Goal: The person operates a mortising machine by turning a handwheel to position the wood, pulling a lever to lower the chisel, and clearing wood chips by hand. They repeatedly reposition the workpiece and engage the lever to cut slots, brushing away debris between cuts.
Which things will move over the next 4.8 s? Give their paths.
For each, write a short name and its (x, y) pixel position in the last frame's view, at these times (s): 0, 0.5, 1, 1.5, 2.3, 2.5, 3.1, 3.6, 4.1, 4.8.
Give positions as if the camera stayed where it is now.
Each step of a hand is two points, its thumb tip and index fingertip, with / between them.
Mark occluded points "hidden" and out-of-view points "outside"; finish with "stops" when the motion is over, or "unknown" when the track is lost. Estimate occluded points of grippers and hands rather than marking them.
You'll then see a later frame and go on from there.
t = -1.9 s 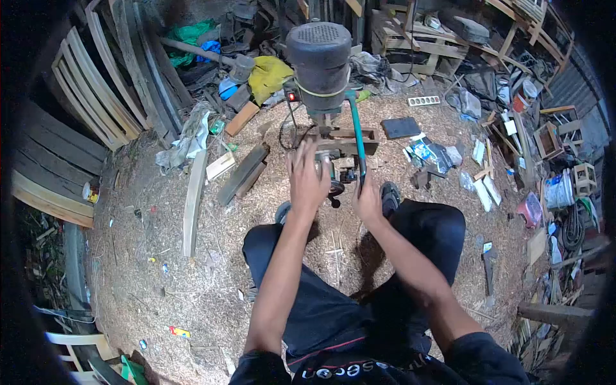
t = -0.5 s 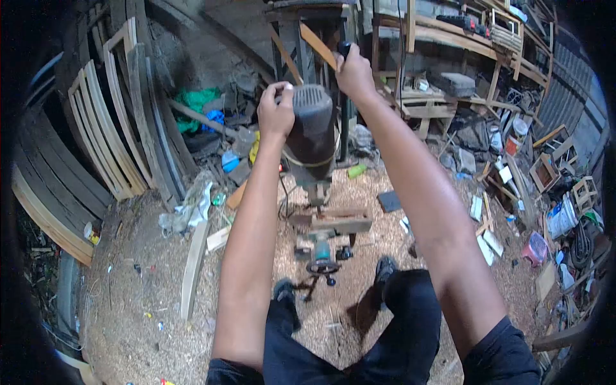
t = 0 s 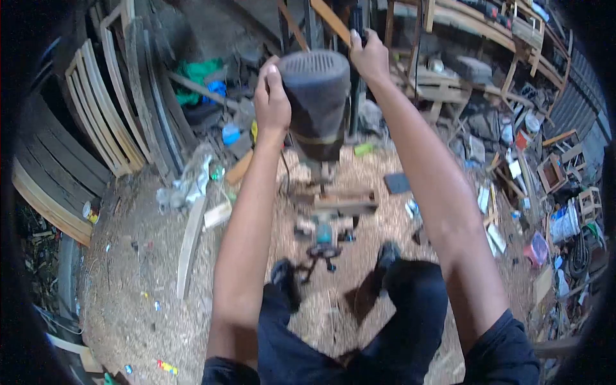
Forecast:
green machine lever with black grip: (355, 58) (355, 109) (355, 109) (355, 109) (357, 67) (359, 59) (358, 67) (349, 113) stops
grey mortiser motor head: (316, 98) (315, 105) (315, 105) (315, 105) (315, 105) (315, 105) (321, 98) (311, 132) stops
left hand: (272, 67)/(278, 61) (311, 244)/(312, 244) (312, 242)/(313, 244) (312, 242)/(314, 245) (311, 238)/(306, 230) (301, 149)/(284, 132) (309, 46)/(303, 38) (317, 225)/(311, 218) (325, 243)/(324, 235) (327, 245)/(327, 237)
right hand: (354, 34)/(365, 31) (349, 244)/(352, 244) (325, 267)/(335, 248) (324, 264)/(341, 247) (364, 93)/(371, 63) (363, 67)/(371, 39) (334, 19)/(342, 23) (349, 215)/(356, 210) (330, 270)/(340, 247) (337, 261)/(342, 245)

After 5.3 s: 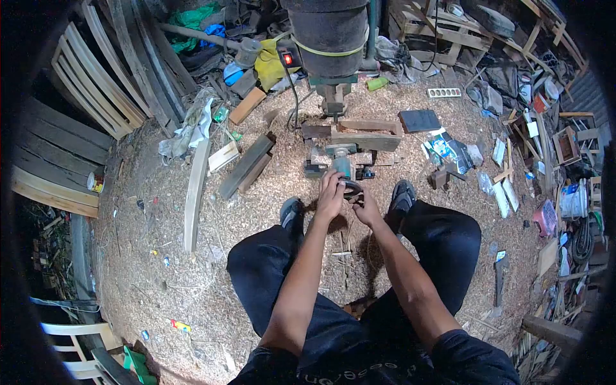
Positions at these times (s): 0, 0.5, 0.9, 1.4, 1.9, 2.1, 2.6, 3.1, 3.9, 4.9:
green machine lever with black grip: (372, 25) (372, 25) (372, 25) (372, 25) (372, 25) (372, 25) (372, 25) (372, 25) outside (382, 9)
grey mortiser motor head: (329, 34) (329, 34) (329, 34) (329, 34) (329, 34) (329, 34) (329, 34) (329, 34) outside (344, 2)
left hand: (342, 183)/(341, 174) (342, 182)/(342, 175) (343, 183)/(343, 176) (340, 183)/(341, 177) (338, 182)/(339, 176) (339, 182)/(339, 176) (339, 182)/(340, 177) (339, 181)/(340, 176) outside outside
right hand: (355, 204)/(357, 187) (350, 202)/(363, 180) (349, 205)/(356, 205) (340, 205)/(350, 204) (347, 202)/(356, 204) (348, 201)/(355, 205) (350, 200)/(354, 204) (344, 204)/(351, 201) outside outside

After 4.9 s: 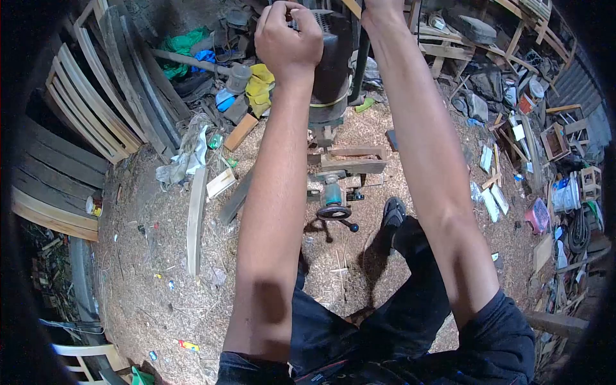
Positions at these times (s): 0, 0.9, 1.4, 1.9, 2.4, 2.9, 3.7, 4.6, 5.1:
green machine lever with black grip: (363, 53) (368, 61) (378, 68) (382, 96) (382, 115) (380, 135) (374, 149) (373, 143) (372, 150)
grey mortiser motor head: (327, 63) (329, 66) (329, 70) (329, 65) (328, 68) (329, 77) (325, 78) (309, 98) (309, 98)
left hand: (298, 9)/(303, 7) (298, 12)/(299, 15) (298, 15)/(298, 18) (296, 23)/(302, 18) (301, 25)/(307, 22) (302, 22)/(303, 24) (303, 32)/(306, 33) (322, 194)/(316, 182) (329, 155)/(307, 125)
right hand: outside outside (402, 18)/(384, 28) (407, 71)/(391, 84) (423, 110)/(396, 123) (434, 159)/(393, 162) (423, 195)/(387, 209) (378, 188)/(379, 180) (372, 193)/(377, 178)

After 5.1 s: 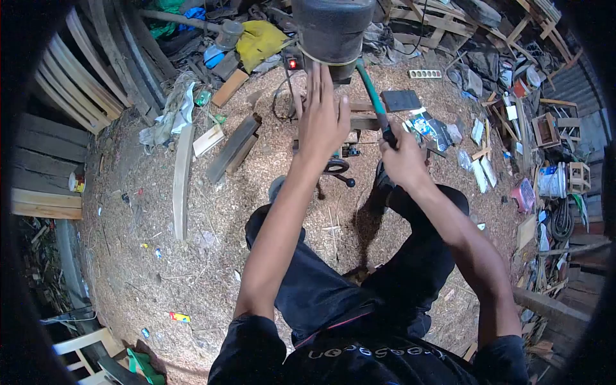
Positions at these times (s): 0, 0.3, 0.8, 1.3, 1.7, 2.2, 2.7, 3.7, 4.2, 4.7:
green machine lever with black grip: (376, 104) (374, 109) (373, 119) (369, 119) (390, 91) (381, 11) (368, 22) hidden hidden hidden
left hand: (344, 97)/(323, 66) (337, 182)/(336, 171) (331, 175)/(333, 162) (332, 180)/(334, 162) (319, 166)/(321, 157) (309, 143)/(306, 132) (307, 140)/(304, 129) (313, 139)/(310, 128) unknown
right hand: (383, 141)/(387, 128) (378, 150)/(388, 135) (375, 158)/(383, 138) (369, 165)/(381, 146) (388, 107)/(396, 100) outside outside outside unknown

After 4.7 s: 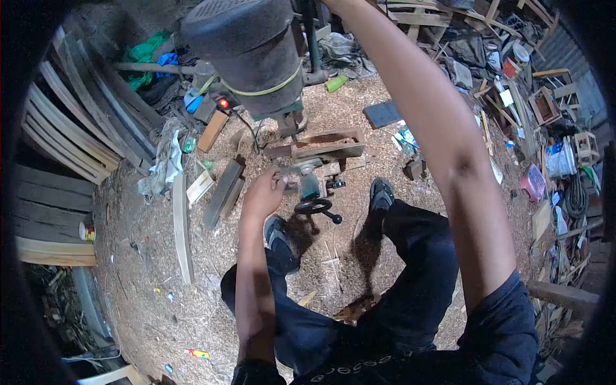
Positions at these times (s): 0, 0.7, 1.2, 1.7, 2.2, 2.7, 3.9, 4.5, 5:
green machine lever with black grip: hidden (311, 50) (311, 50) (311, 50) (311, 50) (311, 50) outside (316, 14) (339, 112)
black handwheel with crank knob: (313, 207) (319, 207) (321, 206) (326, 206) (323, 206) (315, 207) (307, 214) stops
grey mortiser motor head: (250, 50) (250, 50) (250, 50) (250, 50) (250, 50) (250, 50) (272, 34) (275, 52) (277, 60)

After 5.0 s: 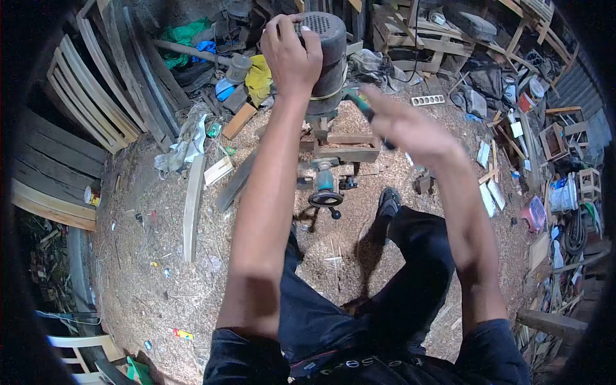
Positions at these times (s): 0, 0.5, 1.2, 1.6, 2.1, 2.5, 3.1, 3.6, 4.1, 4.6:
green machine lever with black grip: (368, 112) (359, 148) (357, 153) (357, 153) (358, 157) (360, 154) (374, 79) outside (357, 29) (357, 29)
grey mortiser motor head: (322, 63) (313, 75) (313, 75) (313, 75) (313, 75) (313, 75) (313, 75) (322, 49) (311, 48) (311, 48)
left hand: (307, 31)/(299, 20) (313, 173)/(311, 167) (330, 202)/(316, 185) (333, 204)/(316, 185) (336, 206)/(316, 187) (335, 205)/(316, 184) (320, 111)/(310, 90) (303, 14)/(293, 2) (276, 110)/(265, 97) (310, 185)/(307, 177)
right hand: (373, 124)/(366, 89) (355, 194)/(365, 187) (353, 198)/(361, 189) (352, 199)/(360, 190) (352, 202)/(360, 192) (356, 195)/(364, 184) (385, 46)/(376, 52) outside (361, 58)/(382, 39) (331, 214)/(342, 184)

